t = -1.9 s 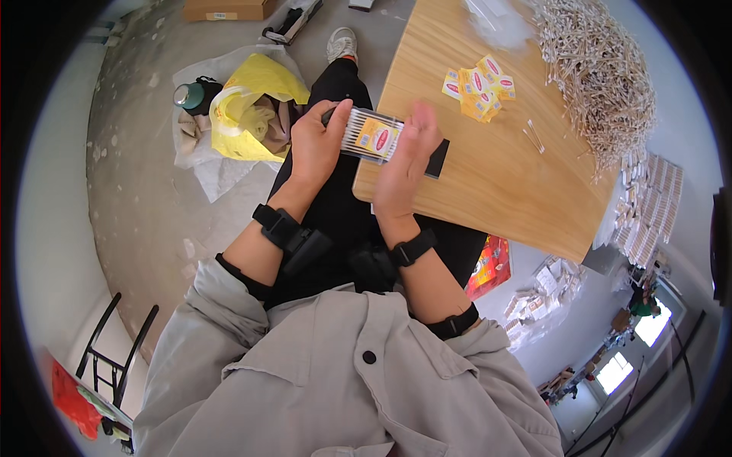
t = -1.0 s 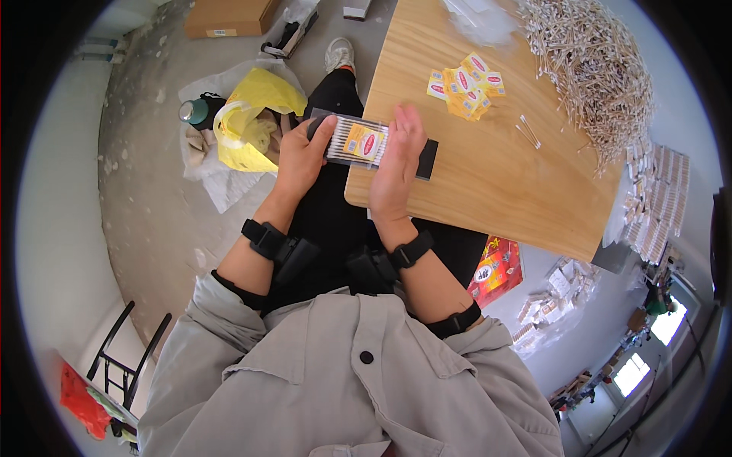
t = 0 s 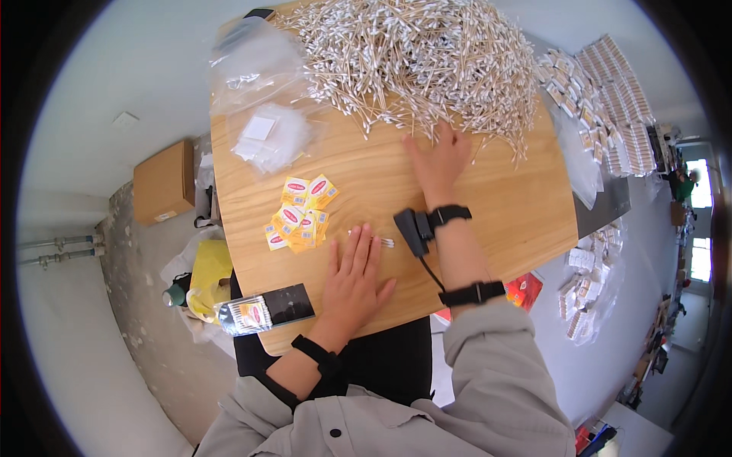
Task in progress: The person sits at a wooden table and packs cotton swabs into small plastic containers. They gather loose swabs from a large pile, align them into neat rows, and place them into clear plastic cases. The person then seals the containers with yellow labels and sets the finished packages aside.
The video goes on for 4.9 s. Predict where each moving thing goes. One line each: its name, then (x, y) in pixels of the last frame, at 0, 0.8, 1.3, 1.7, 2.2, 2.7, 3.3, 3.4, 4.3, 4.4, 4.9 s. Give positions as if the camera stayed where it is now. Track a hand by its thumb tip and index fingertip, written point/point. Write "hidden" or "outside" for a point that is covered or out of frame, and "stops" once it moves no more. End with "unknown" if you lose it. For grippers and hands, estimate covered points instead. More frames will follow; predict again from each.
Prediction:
bunch of cotton swabs: hidden (383, 195) (374, 194) (381, 192) (381, 241) (381, 252) stops
left hand: (390, 281)/(375, 236) (387, 284)/(377, 243) (391, 292)/(386, 252) (391, 292)/(384, 252) (388, 292)/(384, 255) (400, 287)/(377, 231) (401, 288)/(376, 233) (404, 285)/(381, 230) (390, 293)/(366, 235) stops
right hand: (418, 138)/(440, 124) (407, 200)/(410, 190) (396, 198)/(406, 195) (390, 206)/(398, 195) (394, 215)/(392, 209) (408, 240)/(409, 230) (433, 227)/(431, 214) (440, 232)/(433, 214) (399, 251)/(402, 243) (399, 245)/(403, 239) (409, 234)/(414, 231)

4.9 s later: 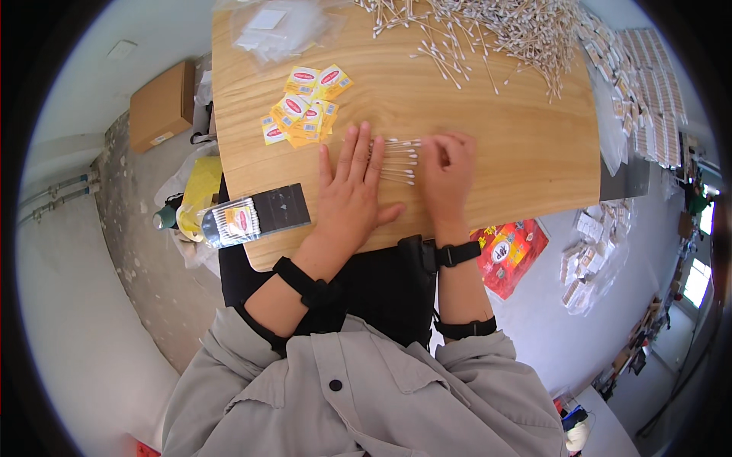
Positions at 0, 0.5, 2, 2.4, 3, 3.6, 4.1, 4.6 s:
bunch of cotton swabs: (391, 161) (381, 164) hidden hidden (381, 175) (371, 175) (357, 180) (297, 200)
right hand: (428, 140)/(434, 139) (437, 138)/(422, 112) (403, 103)/(404, 96) (400, 138)/(403, 130) (435, 94)/(440, 86) (415, 147)/(398, 125) (399, 151)/(379, 127) (315, 171)/(302, 154)

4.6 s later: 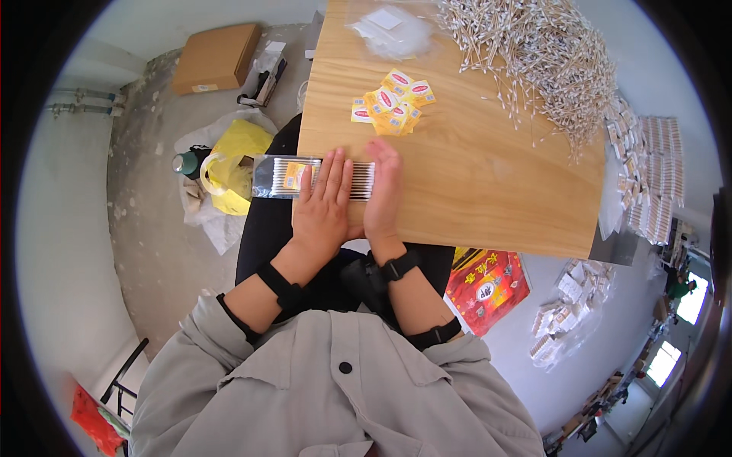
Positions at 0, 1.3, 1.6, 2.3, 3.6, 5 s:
clear swab packet with yellow label: (284, 177) (284, 177) (284, 177) (284, 177) (308, 176) (301, 175)
bunch of cotton swabs: (356, 181) (350, 174) (349, 175) (342, 179) (334, 178) (333, 177)
left hand: (365, 224)/(346, 161) (373, 231)/(355, 170) (373, 231)/(353, 169) (350, 212)/(344, 162) (280, 156)/(290, 163) (278, 151)/(291, 163)
right hand: (388, 159)/(376, 142) (373, 152)/(381, 129) (377, 155)/(381, 130) (371, 152)/(373, 129) (368, 150)/(370, 126) (374, 156)/(375, 141)

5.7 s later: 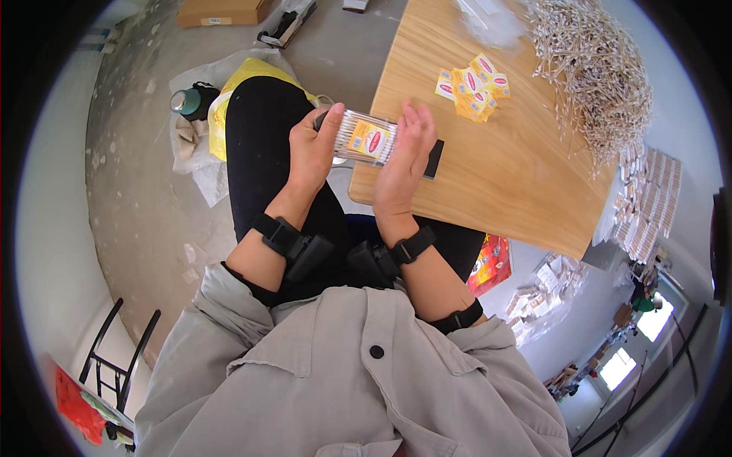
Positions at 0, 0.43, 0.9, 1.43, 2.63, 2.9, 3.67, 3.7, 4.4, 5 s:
left hand: (340, 107)/(346, 119) (333, 105)/(345, 111) (329, 108)/(339, 116) (308, 127)/(285, 101) (483, 167)/(504, 146) (474, 160)/(494, 154) (488, 187)/(508, 137) (489, 185)/(509, 135) (488, 194)/(503, 141) (483, 199)/(503, 147)
right hand: (419, 126)/(418, 105) (390, 121)/(405, 99) (383, 122)/(395, 102) (531, 127)/(566, 141) (507, 175)/(514, 169) (523, 170)/(530, 162) (518, 184)/(527, 181) (521, 182)/(528, 181) (513, 151)/(518, 147) (509, 165)/(516, 162)

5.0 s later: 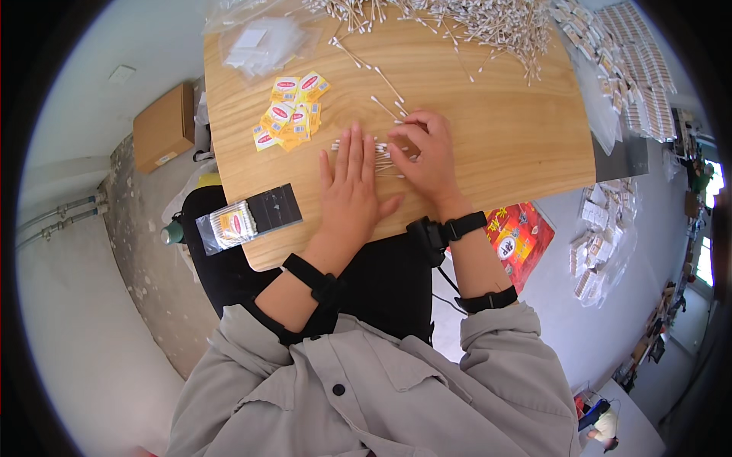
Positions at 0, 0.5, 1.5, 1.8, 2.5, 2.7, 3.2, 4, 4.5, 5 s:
bunch of cotton swabs: (376, 154) (375, 171) (382, 170) (385, 171) (387, 170) (387, 170) (376, 168) stops
left hand: (398, 196)/(368, 136) (392, 214)/(367, 157) (385, 203)/(369, 133) (396, 207)/(375, 140) unknown
right hand: (393, 146)/(396, 137) (384, 145)/(387, 137) (420, 174)/(427, 159) (417, 185)/(419, 178) (420, 187)/(424, 180) (421, 184)/(425, 177) (397, 196)/(401, 190) (397, 201)/(402, 193) (403, 199)/(407, 191) (404, 199)/(405, 193)

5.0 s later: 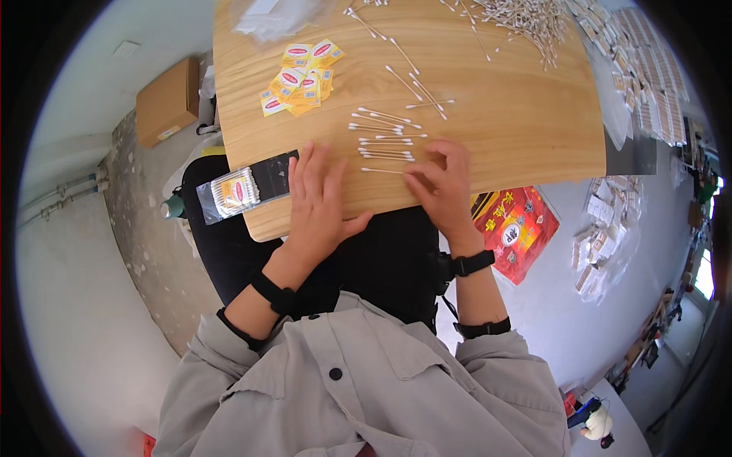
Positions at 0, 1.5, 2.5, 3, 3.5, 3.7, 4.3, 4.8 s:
bunch of cotton swabs: (384, 138) (386, 146) (368, 154) (295, 169) (299, 169) (301, 166) (288, 174) (293, 171)
left hand: (365, 214)/(348, 154) (403, 192)/(377, 123) (383, 199)/(355, 132) (326, 202)/(278, 152) (330, 197)/(281, 151) (334, 197)/(284, 152) (321, 210)/(272, 163) (333, 211)/(282, 155)
right hand: (414, 173)/(416, 165) (440, 111)/(445, 103) (404, 127)/(390, 107) (314, 133)/(303, 117) (317, 124)/(312, 109) (316, 129)/(320, 107) (306, 133)/(295, 109) (302, 134)/(296, 111)

